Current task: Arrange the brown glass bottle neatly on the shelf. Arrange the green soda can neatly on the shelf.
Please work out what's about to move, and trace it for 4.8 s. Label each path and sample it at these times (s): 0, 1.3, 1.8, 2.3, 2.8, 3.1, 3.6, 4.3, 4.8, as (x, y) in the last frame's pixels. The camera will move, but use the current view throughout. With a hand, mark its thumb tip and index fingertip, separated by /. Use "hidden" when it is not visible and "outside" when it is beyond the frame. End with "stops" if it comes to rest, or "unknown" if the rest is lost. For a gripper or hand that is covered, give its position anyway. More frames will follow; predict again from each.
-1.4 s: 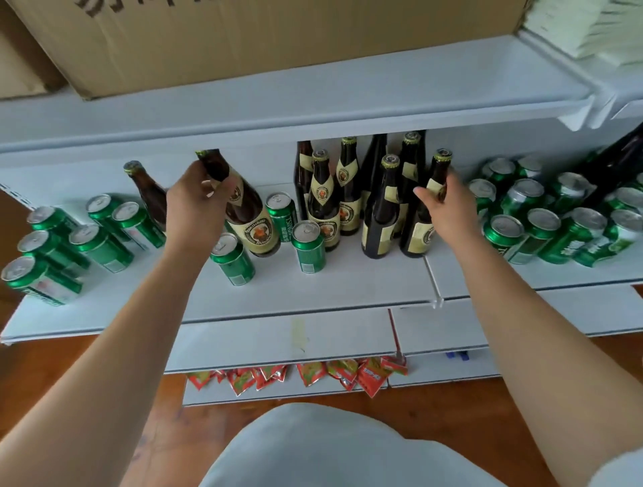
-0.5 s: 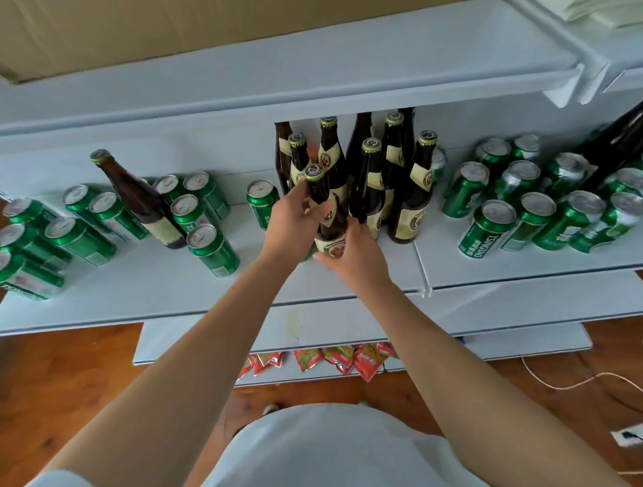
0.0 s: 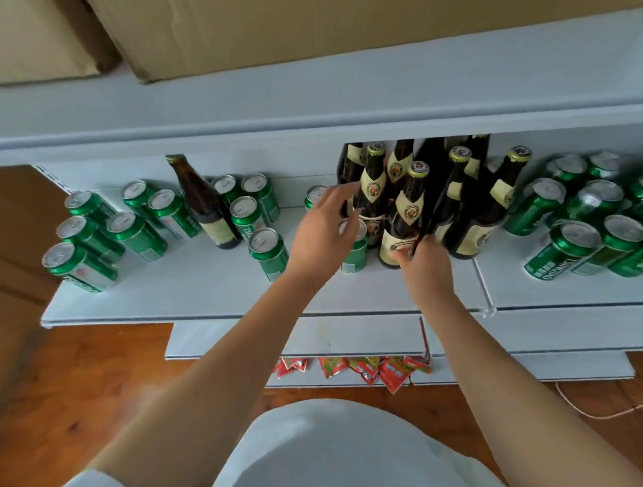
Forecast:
brown glass bottle: (206, 205) (279, 260) (516, 257) (529, 209) (527, 196) stops
green can: (269, 253) (269, 253) (269, 253) (269, 253) (270, 240) (261, 257) (176, 247) (142, 238) (142, 238)
green can: (354, 246) hidden (357, 245) (350, 240) (335, 242) (330, 252) (211, 266) (201, 241) (188, 231)
green can: (318, 199) (318, 199) (318, 199) (318, 199) (318, 199) (318, 199) (318, 199) (314, 218) (258, 251)
left hand: (357, 212)/(358, 187) (239, 257)/(237, 236) (371, 249)/(349, 221) (362, 243)/(334, 219) (292, 241)/(264, 216) (271, 255)/(253, 232) (181, 243)/(164, 221) (219, 254)/(209, 223) (190, 227)/(186, 198)
right hand: (393, 252)/(415, 251) (272, 227)/(294, 228) (533, 225)/(549, 240) (531, 177)/(553, 176) (349, 234)/(354, 211) (337, 238)/(336, 211) (214, 271)/(217, 242) (310, 217)/(315, 176) (247, 263)/(253, 221)

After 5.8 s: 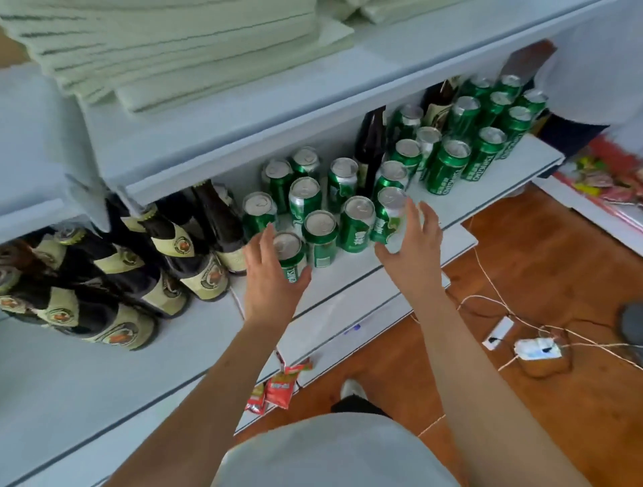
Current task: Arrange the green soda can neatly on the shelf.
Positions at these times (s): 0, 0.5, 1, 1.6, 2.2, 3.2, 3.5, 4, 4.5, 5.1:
green can: (289, 256) (294, 263) (294, 266) (254, 274) (198, 304) outside outside stops
green can: (320, 238) (320, 238) (320, 238) (319, 229) (268, 243) outside outside stops
left hand: (309, 267)/(271, 226) (305, 276)/(277, 251) (303, 277)/(280, 252) (269, 284)/(242, 259) (215, 309)/(189, 279) outside outside (233, 297)/(233, 270) (265, 275)/(263, 248) (293, 220)/(279, 191)
right hand: (377, 243)/(410, 201) (382, 229)/(376, 188) (397, 227)/(391, 189) (315, 231)/(318, 203) (268, 254)/(261, 213) outside outside (295, 215)/(289, 190) (226, 204)/(217, 190) (298, 173)/(291, 153)

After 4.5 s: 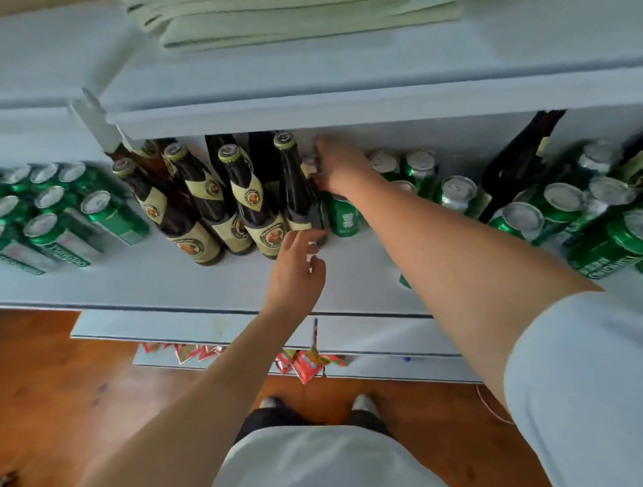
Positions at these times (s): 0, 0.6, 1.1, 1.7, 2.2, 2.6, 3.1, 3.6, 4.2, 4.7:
green can: (621, 242) (621, 242) (621, 242) (621, 242) (621, 242) (621, 242) outside (595, 259) (447, 286) (21, 356)
green can: (554, 209) (554, 209) (554, 209) (554, 209) (554, 209) (554, 209) (554, 209) (569, 210) outside (5, 338)
left hand: (311, 258)/(323, 233) (368, 219)/(369, 183) (383, 165)/(366, 163) (388, 174)/(374, 153) (432, 148)/(430, 134) (540, 217)/(538, 205) outside/(623, 234) (624, 260)/(605, 254) (478, 294)/(440, 272) (21, 359)/outside
right hand: (317, 177)/(317, 160) (402, 173)/(407, 149) (428, 173)/(441, 157) (506, 178)/(497, 177) (570, 245)/(571, 222) outside outside (571, 209)/(568, 173) (633, 229)/outside (19, 325)/(72, 268)

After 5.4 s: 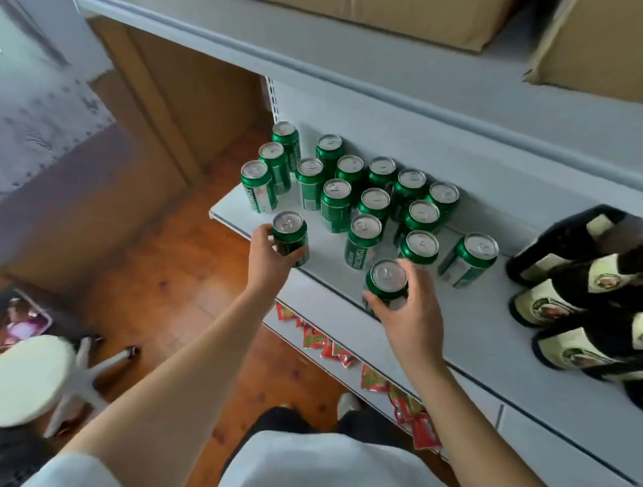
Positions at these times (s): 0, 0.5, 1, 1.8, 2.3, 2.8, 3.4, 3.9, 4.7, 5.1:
green can: (290, 238) (281, 205) hidden hidden hidden hidden hidden hidden (292, 214) (292, 214)
green can: (386, 286) (317, 225) stops
green can: outside outside outside outside outside outside outside outside (533, 416) (433, 289)
green can: outside outside outside outside outside outside outside outside outside (483, 302)
left hand: (304, 249)/(279, 230) (288, 228)/(266, 206) outside outside outside outside outside outside (563, 438)/(514, 400) (447, 312)/(415, 282)
right hand: (365, 292)/(397, 263) (302, 225)/(334, 198) outside unknown

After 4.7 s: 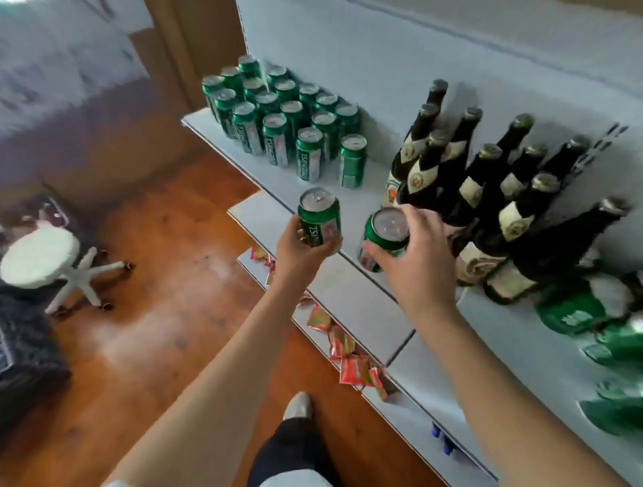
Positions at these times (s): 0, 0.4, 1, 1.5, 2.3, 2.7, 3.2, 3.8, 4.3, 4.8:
green can: (320, 220) (314, 173) stops
green can: (383, 238) (346, 184) (350, 177) stops
green can: outside outside outside outside outside outside outside (388, 335) (271, 179) (289, 154)
green can: outside outside outside outside outside outside outside (573, 368) (330, 202) (333, 175)
left hand: (341, 242)/(319, 218) (323, 193)/(307, 172) (419, 273)/(429, 252) outside outside outside outside (420, 359)/(392, 298) (288, 194)/(274, 172) (297, 168)/(287, 149)
right hand: (365, 241)/(399, 207) (331, 177)/(360, 158) (484, 176)/(499, 163) unknown

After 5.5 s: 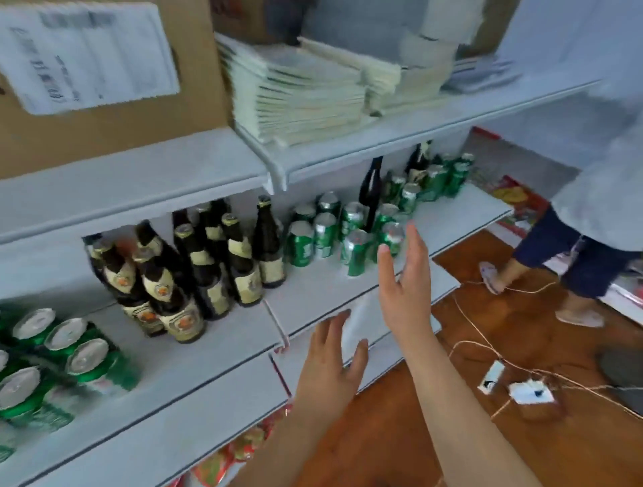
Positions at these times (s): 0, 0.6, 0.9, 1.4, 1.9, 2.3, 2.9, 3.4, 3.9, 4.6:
green can: (463, 166) (463, 166) (463, 166) (463, 166) (501, 156) (474, 202) (482, 173) (485, 181) (463, 195) (429, 263)
green can: (442, 163) (442, 163) (442, 163) (442, 163) (442, 163) (442, 162) (491, 153) (491, 188) (471, 198) (431, 254)
green can: (456, 178) (456, 178) (456, 178) (456, 178) (456, 178) (456, 178) (456, 178) (456, 178) (457, 178) (433, 226)
left hand: (365, 340)/(352, 309) (473, 236)/(462, 222) (461, 206)/(449, 197) (458, 198)/(455, 190) (510, 168)/(487, 162) (489, 205)/(472, 205) (498, 170)/(475, 179) (503, 173)/(479, 182) (475, 191)/(462, 193) (451, 254)/(414, 249)
right hand: (384, 246)/(409, 220) (534, 188)/(546, 178) (506, 171)/(510, 158) (461, 173)/(460, 157) (509, 148)/(498, 143) (445, 161)/(445, 157) (500, 134)/(488, 143) (493, 158)/(486, 177) (458, 183)/(455, 172) (433, 218)/(414, 226)

